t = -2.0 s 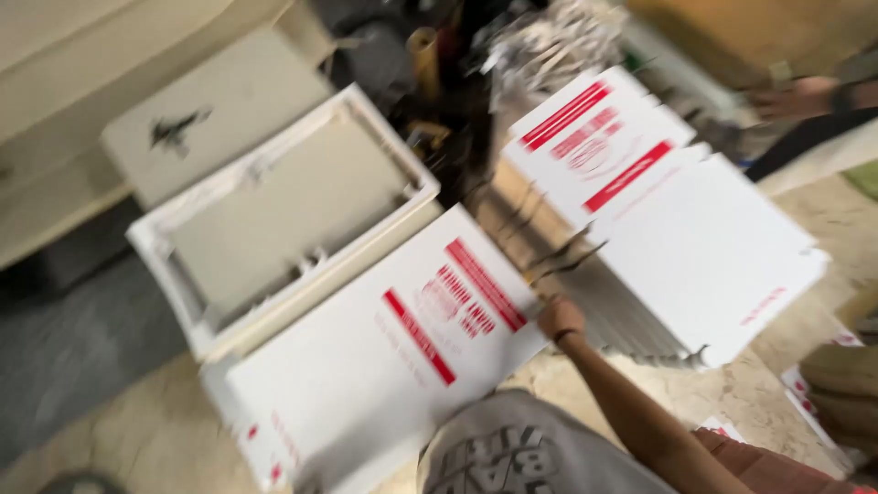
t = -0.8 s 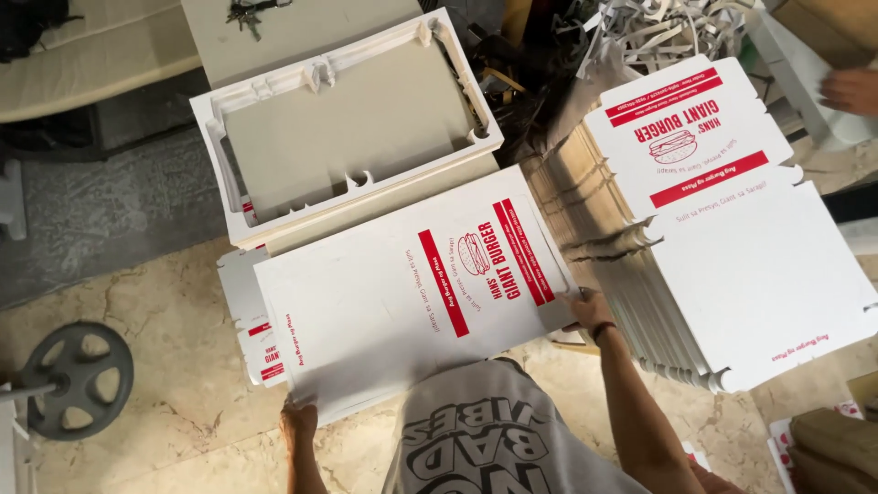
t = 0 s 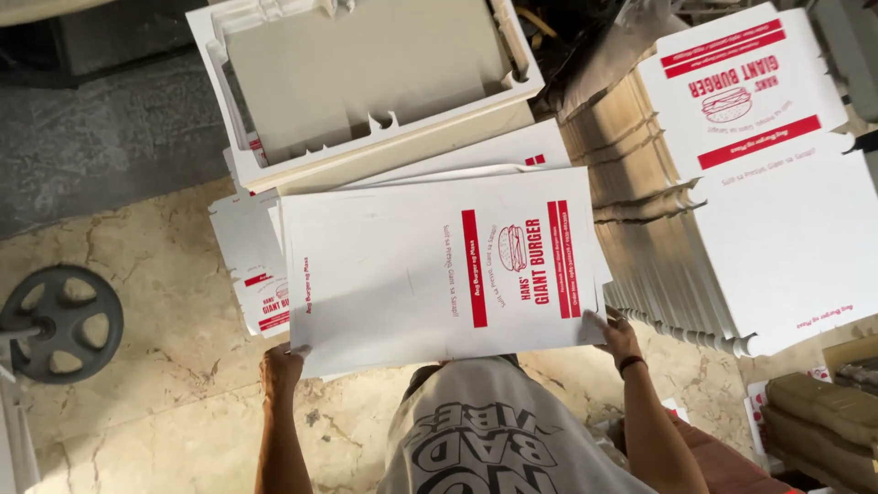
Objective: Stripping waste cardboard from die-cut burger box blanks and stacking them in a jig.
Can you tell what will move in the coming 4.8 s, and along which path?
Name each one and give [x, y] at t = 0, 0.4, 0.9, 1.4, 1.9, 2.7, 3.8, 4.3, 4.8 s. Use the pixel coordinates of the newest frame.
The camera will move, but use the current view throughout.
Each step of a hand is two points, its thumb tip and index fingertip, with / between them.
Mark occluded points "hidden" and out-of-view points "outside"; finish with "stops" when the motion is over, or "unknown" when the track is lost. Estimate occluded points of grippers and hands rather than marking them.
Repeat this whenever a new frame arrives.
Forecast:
bunch of printed burger box blanks: [442, 272] [447, 266] [434, 261] [438, 262] [442, 260] [416, 261] [439, 261] [469, 262] [450, 284]
left hand: [305, 348]/[294, 341] [312, 364]/[299, 354] [317, 379]/[308, 373] [313, 360]/[318, 353] [264, 355]/[264, 340] [470, 337]/[474, 292] [466, 345]/[472, 335] [308, 384]/[304, 352] [303, 384]/[290, 359]
right hand: [588, 309]/[602, 306] [584, 308]/[595, 311] [598, 288]/[604, 283] [597, 262]/[603, 266] [628, 211]/[639, 209] [578, 207]/[592, 215] [599, 309]/[606, 259] [610, 278]/[614, 279] [600, 301]/[605, 307]

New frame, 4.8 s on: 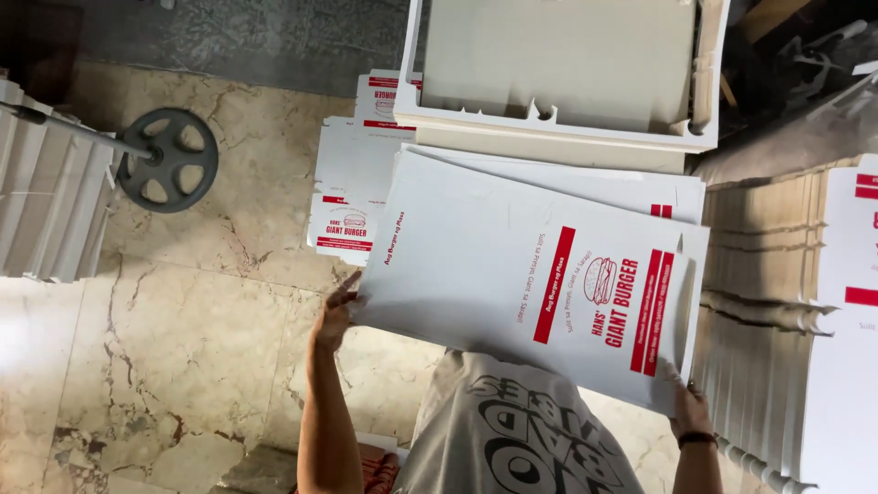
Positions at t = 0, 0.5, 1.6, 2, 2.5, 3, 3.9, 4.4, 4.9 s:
bunch of printed burger box blanks: [532, 279] [511, 266] [525, 249] [522, 246] [517, 260] [521, 261] [521, 262] [530, 247] [525, 263]
left hand: [365, 301]/[361, 274] [436, 293]/[408, 263] [604, 320]/[625, 261] [587, 321]/[615, 271] [630, 219]/[635, 179] [638, 275]/[658, 225] [625, 275]/[647, 232] [606, 271]/[634, 243] [562, 223]/[570, 201]
right hand: [666, 364]/[665, 372] [672, 357]/[664, 350] [644, 344]/[631, 362] [627, 344]/[612, 339] [676, 283]/[665, 309] [676, 249]/[673, 274] [696, 189]/[697, 198] [655, 217]/[670, 213] [709, 238]/[725, 234]

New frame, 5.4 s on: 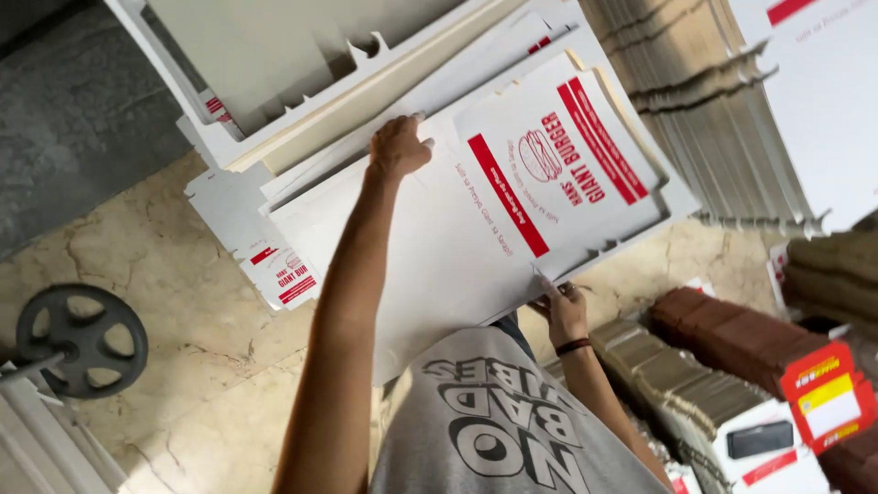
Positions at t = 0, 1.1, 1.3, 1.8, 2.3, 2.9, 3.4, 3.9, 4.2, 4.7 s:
bunch of printed burger box blanks: [473, 206] [479, 196] [475, 187] [473, 181] [477, 179] [486, 199] [492, 192] [487, 188] stops
left hand: [433, 141]/[420, 122] [548, 251]/[566, 225] [522, 258]/[551, 224] [521, 255]/[543, 217] [503, 267]/[522, 220] [437, 303]/[457, 269] [411, 329]/[436, 285] [411, 334]/[436, 280] [412, 329]/[437, 280] [407, 315]/[439, 282]
right hand: [542, 273]/[547, 281] [538, 273]/[535, 300] [543, 256]/[540, 282] [531, 263]/[539, 278] [523, 255]/[532, 272] [554, 275]/[549, 271] [431, 360]/[433, 353] [411, 349]/[418, 369] [402, 357]/[405, 376] [404, 367]/[410, 369]

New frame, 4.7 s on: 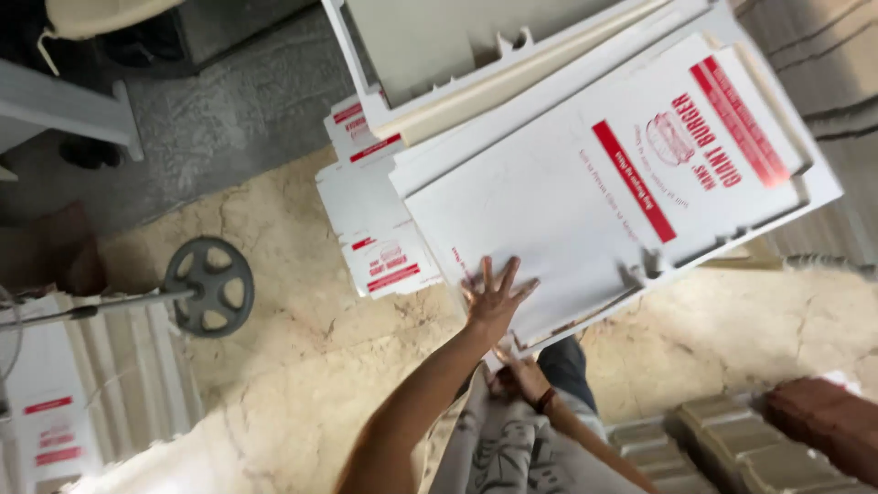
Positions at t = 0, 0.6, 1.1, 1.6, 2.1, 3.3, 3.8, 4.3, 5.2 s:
bunch of printed burger box blanks: [610, 192] [602, 203] [628, 215] [581, 93] [585, 220] [574, 218] [566, 222] [558, 209] [572, 218]
left hand: [497, 310]/[535, 284] [600, 124]/[572, 87] [642, 140]/[618, 142] [300, 171]/[301, 84] [470, 302]/[460, 288] [626, 229]/[607, 226] [712, 192]/[716, 144] [737, 222]/[737, 169] [755, 232]/[758, 158]
right hand: [488, 355]/[490, 362] [574, 305]/[564, 309] [567, 329]/[560, 342] [754, 253]/[758, 243] [662, 94]/[653, 72] [736, 143]/[742, 142] [749, 138]/[767, 149] [786, 234]/[768, 248] [768, 235]/[755, 248]

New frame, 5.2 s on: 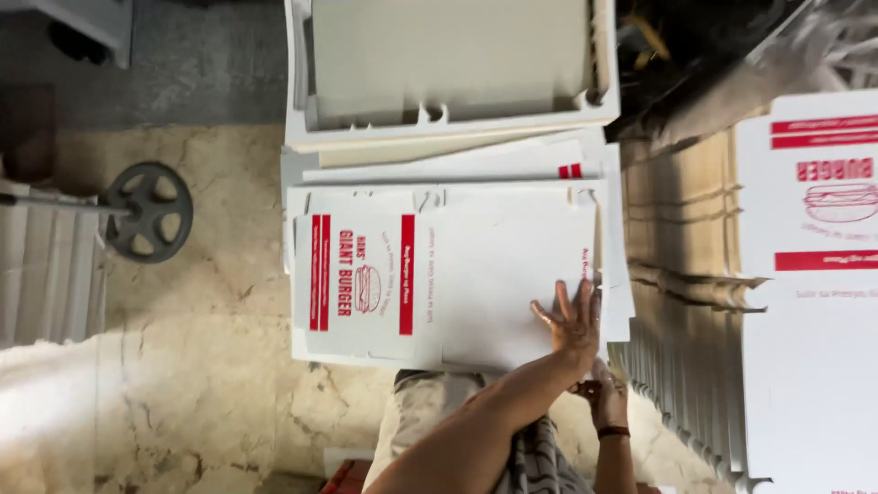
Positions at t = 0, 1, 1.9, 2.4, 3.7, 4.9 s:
bunch of printed burger box blanks: [446, 277] [440, 263] [450, 259] [449, 267] [442, 263] [447, 272]
left hand: [573, 350]/[598, 288] [550, 332]/[585, 295] [437, 344]/[459, 294] [434, 335]/[464, 290] [433, 319]/[465, 288] [324, 315]/[333, 311]
right hand: [597, 353]/[587, 359] [572, 335]/[569, 354] [437, 339]/[439, 361] [458, 349]/[445, 373] [435, 343]/[440, 351] [601, 325]/[621, 315]

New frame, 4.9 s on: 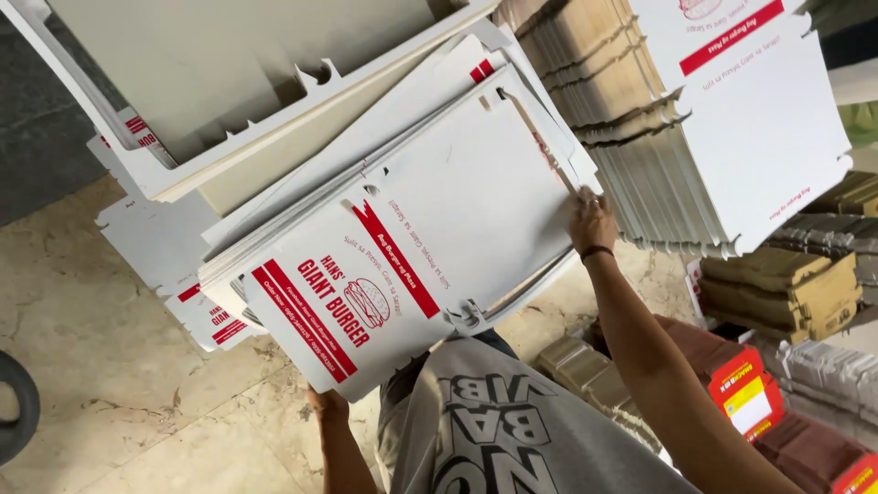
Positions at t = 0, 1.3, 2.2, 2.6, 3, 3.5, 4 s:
bunch of printed burger box blanks: [418, 240] [429, 226] [436, 225] [424, 236] [415, 238] [434, 219] [434, 219]
white cardboard waste frames: [405, 226] [441, 234] [439, 220] [417, 235] [415, 234] [449, 209] [431, 176]
left hand: [322, 362]/[326, 351] [320, 402]/[313, 399] [347, 395]/[317, 389] [302, 364]/[280, 367] [296, 359]/[280, 360] [235, 377]/[238, 393] [202, 357]/[199, 370]
right hand: [577, 203]/[585, 186] [602, 188]/[610, 186] [593, 189]/[597, 179] [584, 165]/[589, 182] [554, 147]/[560, 143] [593, 90]/[599, 92] [593, 41]/[597, 47]

